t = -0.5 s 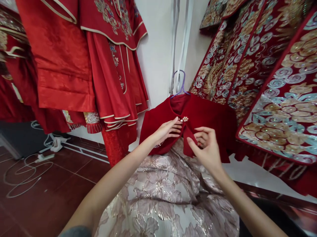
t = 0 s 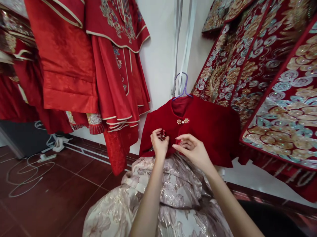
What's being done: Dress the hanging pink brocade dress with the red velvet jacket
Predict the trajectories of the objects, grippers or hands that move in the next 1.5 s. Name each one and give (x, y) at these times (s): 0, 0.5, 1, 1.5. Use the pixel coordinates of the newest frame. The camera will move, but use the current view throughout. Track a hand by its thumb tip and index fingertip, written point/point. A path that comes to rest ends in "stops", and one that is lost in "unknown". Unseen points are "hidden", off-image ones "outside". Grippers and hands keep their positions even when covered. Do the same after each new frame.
right hand: (175, 147)/(177, 140) (172, 136)/(169, 133) (169, 135)/(167, 132) (169, 134)/(166, 133)

